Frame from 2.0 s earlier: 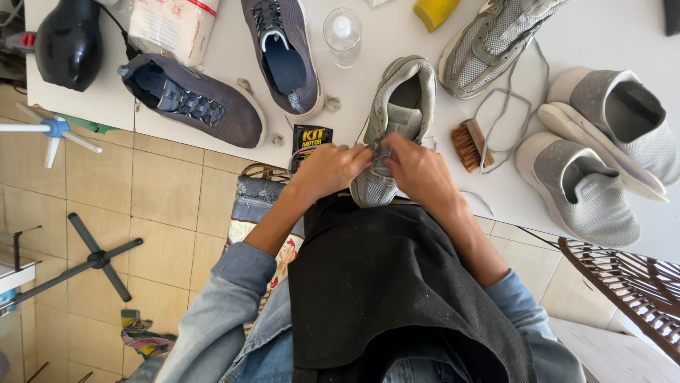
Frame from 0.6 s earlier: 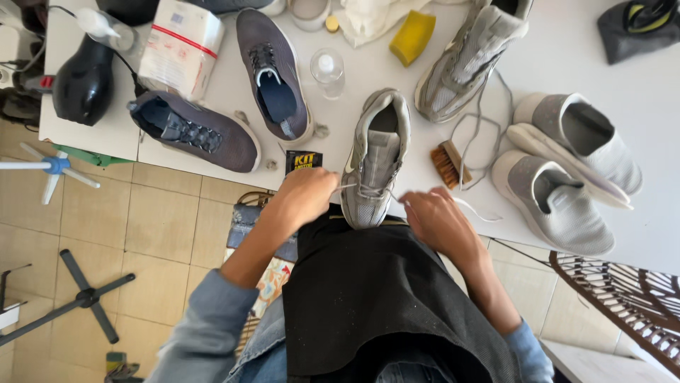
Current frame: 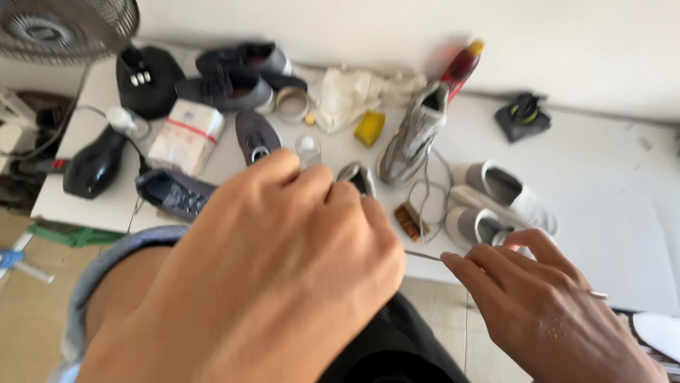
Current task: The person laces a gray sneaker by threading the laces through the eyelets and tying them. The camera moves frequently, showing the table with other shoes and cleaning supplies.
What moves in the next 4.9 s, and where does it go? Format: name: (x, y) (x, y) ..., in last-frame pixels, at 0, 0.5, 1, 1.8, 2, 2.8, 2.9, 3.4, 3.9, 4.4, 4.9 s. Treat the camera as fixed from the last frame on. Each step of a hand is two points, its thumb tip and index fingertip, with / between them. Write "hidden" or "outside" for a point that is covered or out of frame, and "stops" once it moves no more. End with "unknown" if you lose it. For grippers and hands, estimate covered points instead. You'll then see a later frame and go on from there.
gray mesh sneaker: (359, 183) (359, 183) (359, 183) (359, 183) (359, 183) (341, 194) (343, 195) (347, 204) (346, 213) (350, 222) (350, 222)
gray shoelace: (423, 255) (376, 263) (373, 262) (340, 248) (340, 247) (339, 242) (339, 243) (337, 239) (334, 239) (345, 240) (346, 241)
left hand: (336, 245)/(315, 278) (436, 164)/(435, 110) (454, 111)/(440, 75) (323, 252)/(328, 247) (331, 240)/(329, 233) (336, 240)/(333, 232) (336, 240)/(333, 232) (333, 235)/(334, 231) (299, 237)/(299, 239) (333, 237)/(325, 236) (327, 247)/(326, 242)
right hand: (483, 273)/(450, 259) (490, 158)/(503, 142) (544, 111)/(532, 110) (376, 227)/(378, 226) (353, 243)/(356, 243) (342, 235)/(346, 239) (342, 235)/(345, 239) (340, 232)/(343, 236) (344, 248)/(352, 243) (362, 250)/(365, 236) (363, 251)/(367, 241)

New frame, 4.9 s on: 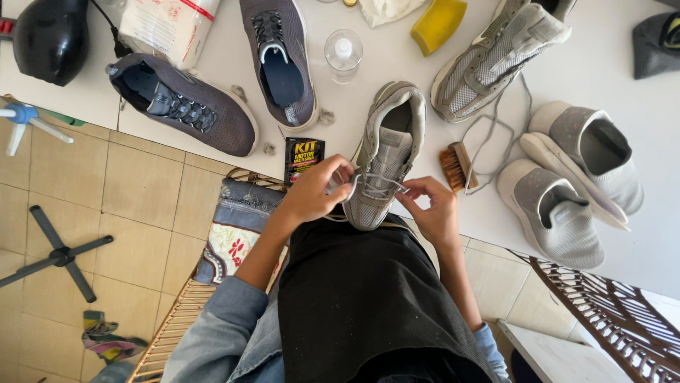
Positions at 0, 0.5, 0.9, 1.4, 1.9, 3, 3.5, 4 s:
gray mesh sneaker: (385, 155) (385, 155) (385, 155) (385, 155) (385, 155) (389, 156) (402, 164) (402, 164)
gray shoelace: (377, 184) (370, 186) (369, 187) (372, 188) (374, 187) (362, 191) (438, 248) (396, 200)
left hand: (353, 190)/(352, 181) (352, 184)/(358, 179) (352, 181)/(355, 176) (353, 186)/(358, 175) (359, 179)/(361, 178) (359, 196)/(353, 201) (425, 256)/(425, 239) (332, 186)/(326, 199)
right hand: (395, 197)/(402, 187) (384, 198)/(390, 195) (378, 191)/(391, 200) (385, 198)/(390, 194) (387, 188)/(385, 182) (366, 191)/(364, 185) (453, 254)/(452, 259) (490, 222)/(495, 220)

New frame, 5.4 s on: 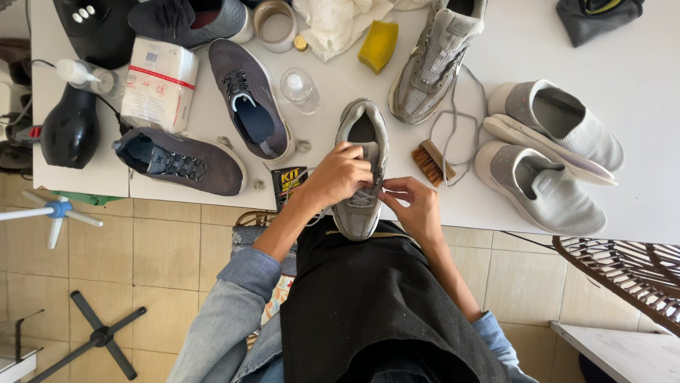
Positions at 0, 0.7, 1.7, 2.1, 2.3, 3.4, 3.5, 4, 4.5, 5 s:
gray shoelace: (364, 196) (368, 193) (367, 195) (354, 191) (356, 194) (359, 193) (359, 192) (359, 193) (358, 195) (345, 198)
left hand: (374, 180)/(369, 185) (373, 185)/(372, 185) (363, 201)/(366, 197) (331, 208)/(330, 195) (339, 213)/(337, 193) (347, 196)/(345, 191) (344, 195)/(346, 193) (346, 190)/(340, 185) (334, 180)/(333, 190) (257, 241)/(272, 250)
right hand: (379, 194)/(386, 184) (377, 195)/(385, 184) (453, 212)/(453, 207) (382, 195)/(386, 199) (409, 214)/(415, 227) (375, 191)/(378, 193) (376, 191)/(379, 193) (387, 197)/(382, 189) (383, 190)/(388, 189) (403, 238)/(398, 240)

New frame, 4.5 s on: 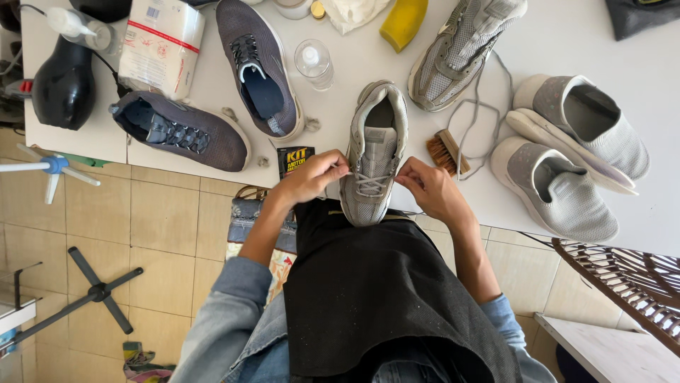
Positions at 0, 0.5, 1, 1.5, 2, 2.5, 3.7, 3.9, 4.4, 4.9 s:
gray shoelace: (370, 182) (362, 189) (427, 310) (337, 320) (355, 341) (351, 349) (375, 184) (374, 187) (378, 186) (371, 186)
left hand: (347, 165)/(344, 175) (266, 229)/(281, 239) (239, 239)/(242, 374) (457, 230)/(446, 177) unknown
right hand: (397, 180)/(401, 179) (416, 235)/(411, 236) (515, 308)/(480, 296) (651, 153)/(648, 125) outside outside (384, 196)/(389, 196) (384, 197)/(392, 191) (396, 189)/(394, 192) (393, 178)/(397, 183)

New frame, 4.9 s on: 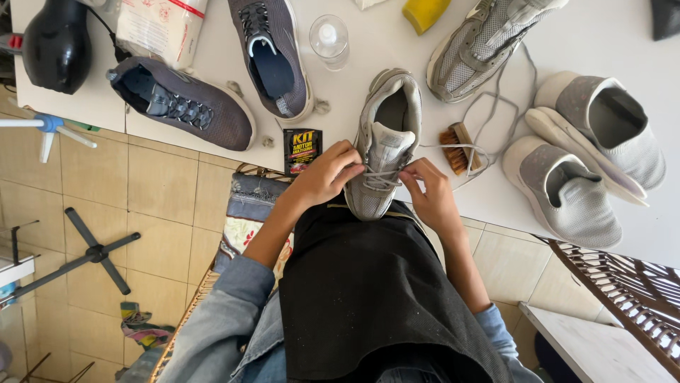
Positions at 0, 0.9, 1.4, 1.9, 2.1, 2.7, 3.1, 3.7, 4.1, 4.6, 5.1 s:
gray shoelace: (379, 178) (375, 177) (380, 178) (381, 178) (386, 180) (387, 176) (388, 194) outside outside outside (404, 184)
left hand: (361, 166)/(354, 172) (355, 165)/(357, 173) (368, 172)/(363, 167) (367, 164)/(364, 171) (368, 167)/(361, 177) (369, 158)/(365, 165) (285, 246)/(304, 254) unknown
right hand: (402, 172)/(405, 177) (390, 182)/(392, 180) (383, 180)/(392, 182) (393, 171)/(404, 174) (415, 172)/(420, 172) (410, 171)/(411, 179) (466, 252)/(455, 240) outside outside outside (436, 196)/(443, 171)

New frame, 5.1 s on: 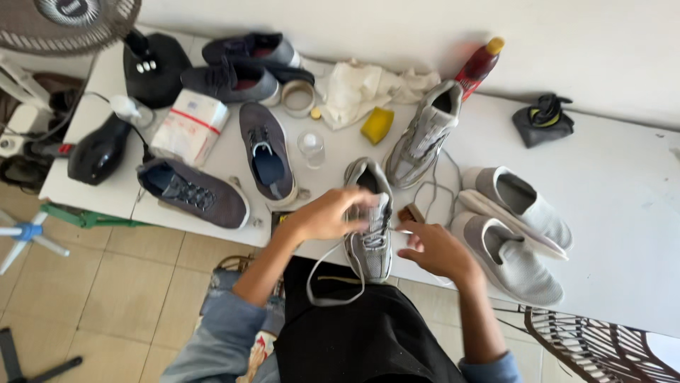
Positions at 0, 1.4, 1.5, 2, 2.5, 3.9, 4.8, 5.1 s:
gray mesh sneaker: (369, 220) (369, 220) (369, 220) (369, 220) (369, 220) (357, 226) stops
gray shoelace: (372, 237) (350, 251) (348, 250) (348, 250) (355, 248) (355, 247) (349, 247) (357, 234)
left hand: (368, 225)/(371, 211) (349, 271)/(352, 251) (339, 262)/(343, 253) (330, 255)/(329, 264) (358, 259)/(353, 268) (378, 225)/(360, 221) (383, 223)/(363, 222) (382, 222)/(371, 208)
right hand: (398, 247)/(400, 230) (386, 286)/(374, 270) (369, 257)/(359, 244) (366, 249)/(363, 244) (364, 256)/(361, 236) (364, 239)/(364, 238) (356, 240)/(356, 243) (335, 261)/(331, 258)

